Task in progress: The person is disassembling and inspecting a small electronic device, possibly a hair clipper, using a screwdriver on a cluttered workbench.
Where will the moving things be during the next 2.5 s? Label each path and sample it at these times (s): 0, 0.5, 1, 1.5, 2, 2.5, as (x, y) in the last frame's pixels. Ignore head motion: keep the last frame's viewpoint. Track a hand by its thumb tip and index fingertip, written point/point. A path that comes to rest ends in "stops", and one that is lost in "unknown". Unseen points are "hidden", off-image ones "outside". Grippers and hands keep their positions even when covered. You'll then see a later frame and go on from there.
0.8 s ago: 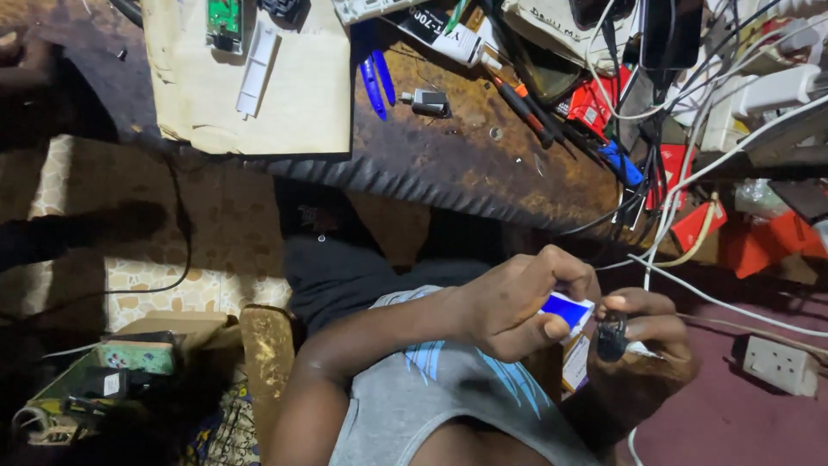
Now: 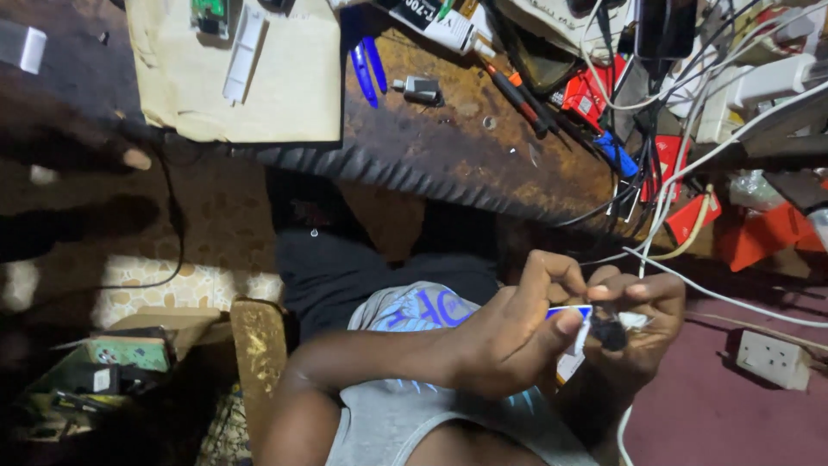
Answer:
blue and white device body: (571, 324) (569, 323) (567, 344) (570, 367) (566, 364) (559, 350)
round black device head with white metal attachment: (612, 331) (598, 321) (593, 350) (585, 386) (571, 382) (569, 364)
left hand: (571, 316)/(577, 286) (560, 286)/(569, 289) (579, 316)/(592, 320) (577, 459)/(597, 353) (571, 410)/(589, 353) (577, 348)/(588, 357)
right hand: (596, 341)/(634, 301) (592, 338)/(622, 301) (594, 365)/(639, 319) (583, 397)/(626, 367) (597, 416)/(598, 387) (577, 396)/(578, 372)

